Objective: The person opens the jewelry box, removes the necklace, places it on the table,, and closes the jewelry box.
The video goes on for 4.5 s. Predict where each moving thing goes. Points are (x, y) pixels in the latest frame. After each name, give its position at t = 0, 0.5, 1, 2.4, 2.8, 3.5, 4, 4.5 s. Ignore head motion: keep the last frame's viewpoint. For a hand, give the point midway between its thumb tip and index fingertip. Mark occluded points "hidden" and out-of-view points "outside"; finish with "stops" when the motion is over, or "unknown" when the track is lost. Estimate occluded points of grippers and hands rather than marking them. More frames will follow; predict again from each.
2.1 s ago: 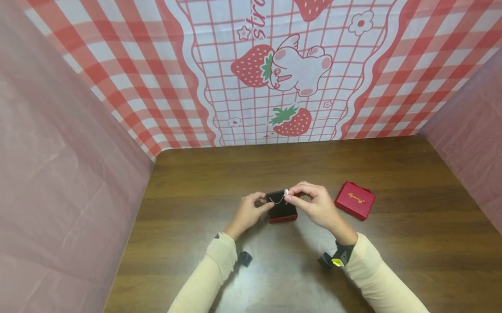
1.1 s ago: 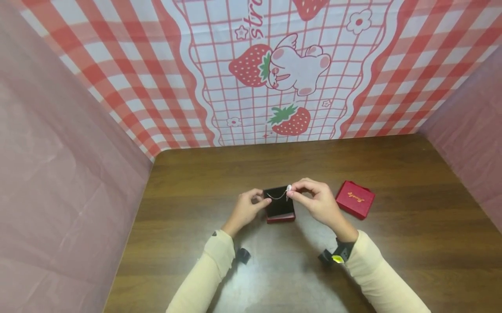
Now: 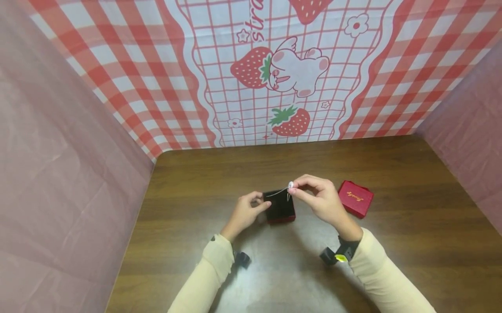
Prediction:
thin chain necklace with white pendant: (288, 189) (290, 185) (292, 183) (308, 182) (317, 181) (322, 177) (327, 170) (338, 159)
black square foam insert: (279, 204) (281, 209) (280, 211) (284, 230) (282, 231) (278, 218) (274, 214) (265, 210)
left hand: (273, 201) (274, 204) (274, 205) (278, 220) (278, 221) (271, 211) (266, 209) (257, 206)
right hand: (295, 191) (297, 187) (300, 184) (325, 158) (336, 155) (345, 152) (361, 147) (372, 142)

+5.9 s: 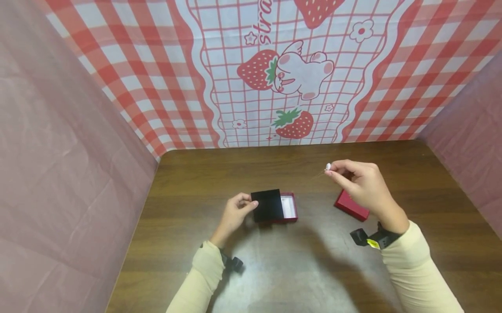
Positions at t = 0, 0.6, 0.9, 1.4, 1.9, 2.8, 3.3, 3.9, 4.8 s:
thin chain necklace with white pendant: (327, 170) (327, 169) (318, 175) (327, 168) (330, 171) (305, 175) (304, 189) (303, 191) (304, 195)
right hand: (332, 175) (332, 176) (331, 176) (331, 174) (335, 178) (316, 171) (316, 195) (314, 209) (315, 219)

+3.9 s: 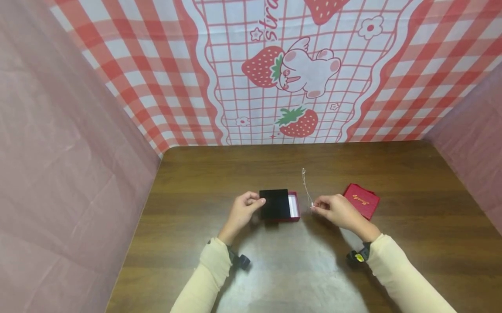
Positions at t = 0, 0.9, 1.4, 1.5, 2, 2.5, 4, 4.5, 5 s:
left hand: (268, 200) (268, 203) (268, 206) (268, 207) (269, 209) (269, 209) (271, 206) stops
right hand: (318, 210) (318, 220) (318, 225) (319, 225) (318, 224) (317, 223) (313, 208) (310, 207) (306, 207)

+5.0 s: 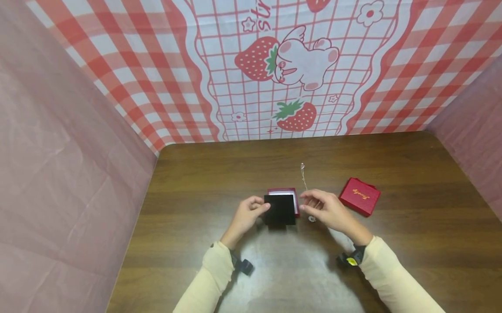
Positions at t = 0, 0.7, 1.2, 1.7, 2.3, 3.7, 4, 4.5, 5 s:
black square foam insert: (279, 210) (282, 211) (282, 213) (282, 215) (283, 215) (282, 200) (280, 196) (283, 194) (284, 192)
left hand: (272, 206) (274, 207) (275, 209) (276, 209) (276, 209) (274, 194) (272, 188) (277, 191) (279, 191)
right hand: (305, 204) (301, 208) (299, 209) (297, 211) (297, 211) (293, 198) (292, 195) (293, 194) (295, 192)

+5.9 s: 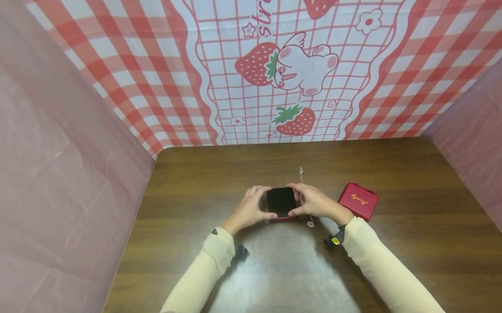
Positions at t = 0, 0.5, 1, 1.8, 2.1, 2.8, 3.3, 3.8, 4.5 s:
right hand: (292, 199) (293, 202) (292, 204) (291, 210) stops

